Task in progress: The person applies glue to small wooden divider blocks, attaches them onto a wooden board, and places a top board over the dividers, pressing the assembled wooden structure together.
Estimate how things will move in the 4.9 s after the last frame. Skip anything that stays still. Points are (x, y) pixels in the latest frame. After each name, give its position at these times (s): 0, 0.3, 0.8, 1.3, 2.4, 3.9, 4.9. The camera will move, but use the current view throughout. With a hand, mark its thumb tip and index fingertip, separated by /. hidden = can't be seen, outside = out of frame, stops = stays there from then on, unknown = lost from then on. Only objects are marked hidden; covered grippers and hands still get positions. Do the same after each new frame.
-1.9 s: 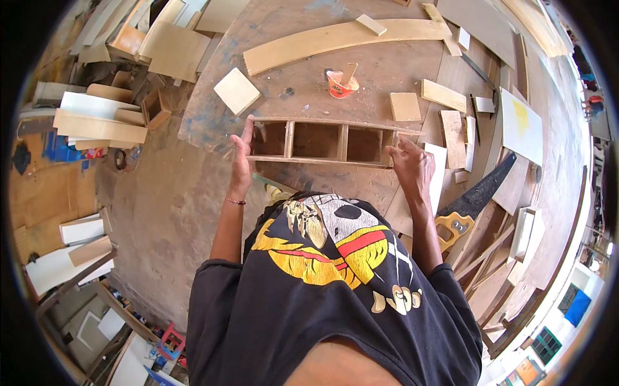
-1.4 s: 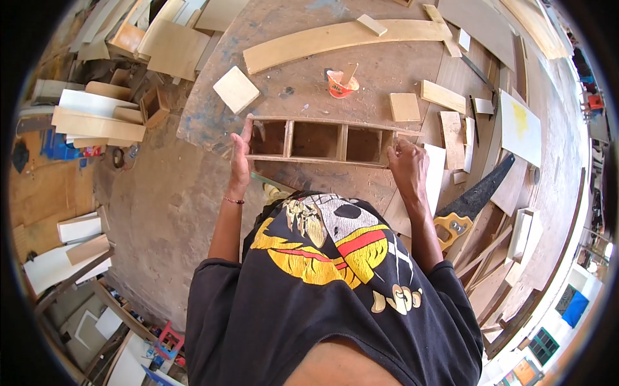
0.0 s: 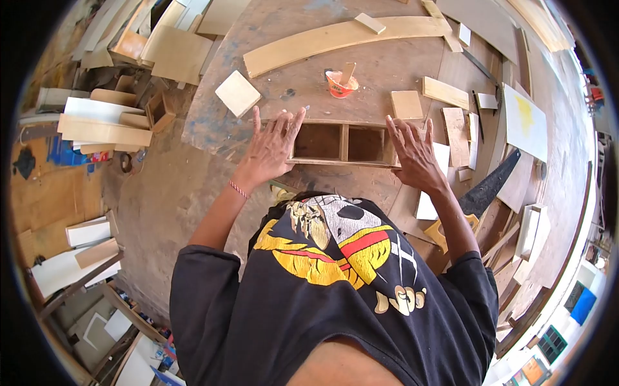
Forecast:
long wooden assembly with dividers: (337, 143) (337, 144) (342, 129) (340, 144) (342, 135) (336, 138) (334, 140)
left hand: (291, 166)/(300, 109) (290, 164)/(305, 109) (293, 145)/(299, 114) (305, 178)/(291, 145) (306, 159)/(295, 150) (348, 162)/(341, 148) (347, 160)/(340, 151)
right hand: (395, 171)/(392, 118) (399, 171)/(392, 118) (408, 152)/(400, 122) (380, 186)/(397, 158) (307, 90)/(322, 92) (344, 99)/(347, 121) (340, 105)/(360, 127)

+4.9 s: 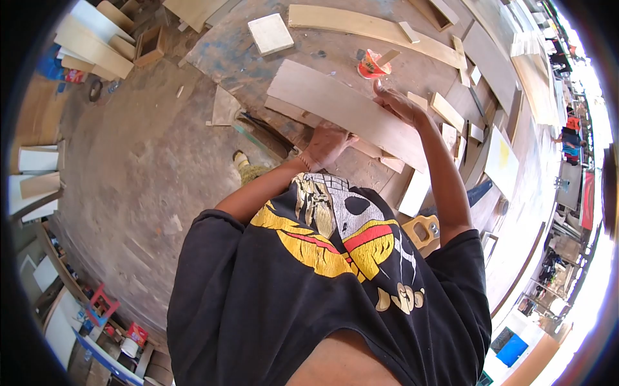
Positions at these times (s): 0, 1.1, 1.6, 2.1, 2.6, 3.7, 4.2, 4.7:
long wooden assembly with dividers: (351, 115) (336, 113) (336, 113) (336, 114) (341, 110) (328, 120) (331, 126) (330, 126)
left hand: (357, 140)/(353, 128) (388, 160)/(387, 141) (387, 159)/(386, 142) (373, 180)/(382, 161) (418, 177)/(440, 150) (413, 186)/(441, 149) (406, 184)/(443, 147) (406, 175)/(445, 150)
right hand: (373, 84)/(379, 113) (403, 107)/(396, 118) (405, 108)/(398, 118) (456, 161)/(428, 135) (457, 178)/(442, 145) (454, 182)/(437, 150) (464, 197)/(448, 156) (461, 194)/(446, 154)

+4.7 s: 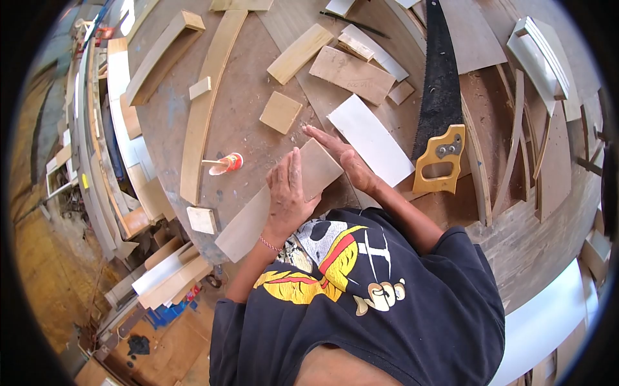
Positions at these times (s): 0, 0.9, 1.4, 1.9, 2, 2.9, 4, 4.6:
long wooden assembly with dividers: (276, 200) (277, 198) (278, 191) (278, 191) (278, 191) (267, 199) (269, 202) (263, 215)
left hand: (317, 189)/(296, 149) (316, 190)/(293, 147) (331, 200)/(287, 146) (215, 237)/(192, 240) (212, 248)/(200, 249) (227, 246)/(236, 230) (212, 233)/(219, 225) (243, 200)/(214, 196)
right hand: (349, 156)/(311, 132) (349, 150)/(309, 127) (353, 139)/(315, 113) (255, 205)/(236, 180) (255, 227)/(223, 205) (260, 247)/(213, 224) (234, 207)/(220, 166) unknown

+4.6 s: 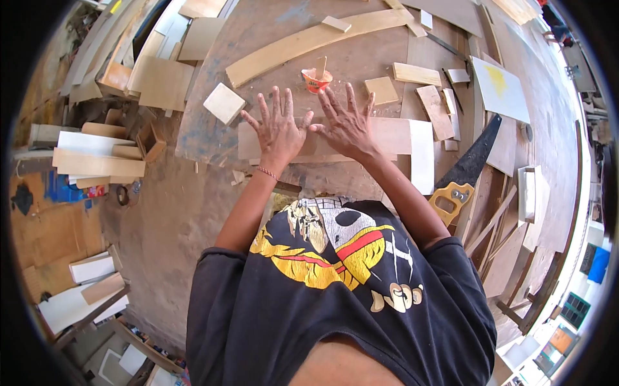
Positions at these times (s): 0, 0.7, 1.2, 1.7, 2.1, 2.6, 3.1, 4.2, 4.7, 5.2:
left hand: (310, 115)/(284, 90) (312, 115)/(290, 90) (302, 111)/(272, 88) (295, 108)/(272, 86) (297, 107)/(270, 86) (306, 105)/(277, 83) (314, 109)/(296, 85) (234, 106)/(230, 109) (228, 124)/(249, 141) (238, 130)/(247, 141)

